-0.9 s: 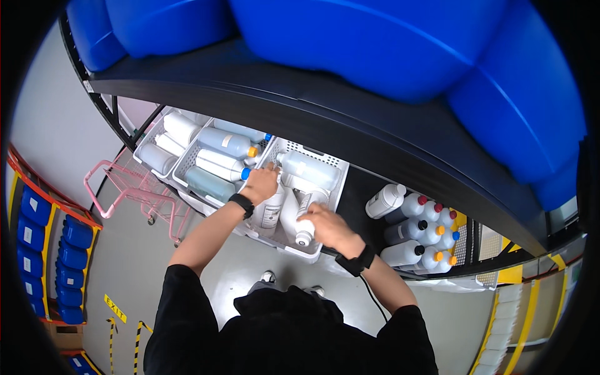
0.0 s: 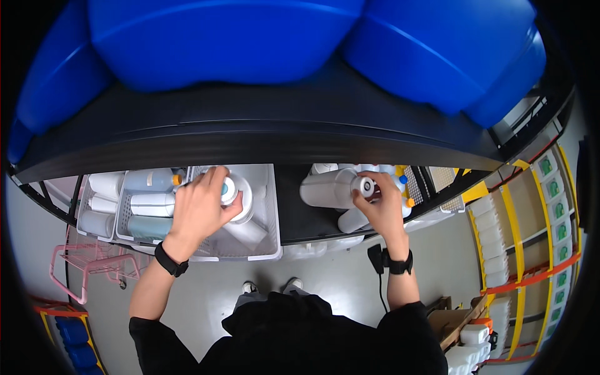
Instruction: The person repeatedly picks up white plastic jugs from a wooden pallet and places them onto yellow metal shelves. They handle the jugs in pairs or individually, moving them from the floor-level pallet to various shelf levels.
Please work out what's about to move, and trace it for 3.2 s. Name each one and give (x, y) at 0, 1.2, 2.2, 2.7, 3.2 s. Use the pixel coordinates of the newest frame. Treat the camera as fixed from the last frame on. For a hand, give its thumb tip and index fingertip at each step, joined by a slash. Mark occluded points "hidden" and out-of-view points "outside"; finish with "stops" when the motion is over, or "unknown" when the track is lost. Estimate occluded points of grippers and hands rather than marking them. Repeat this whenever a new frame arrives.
white bottle with light blue cap top: (235, 196) (339, 218) stops
translucent pale bottle: hidden hidden (276, 193) (303, 199) (291, 186)
left hand: (237, 195)/(225, 176) (340, 216)/(332, 197) (226, 169)/(231, 153) (245, 187)/(248, 176) (214, 225)/(217, 214)
right hand: (356, 194)/(361, 177) (349, 237)/(351, 222) (278, 216)/(296, 179) (295, 189)/(309, 170) (280, 184)/(299, 168)

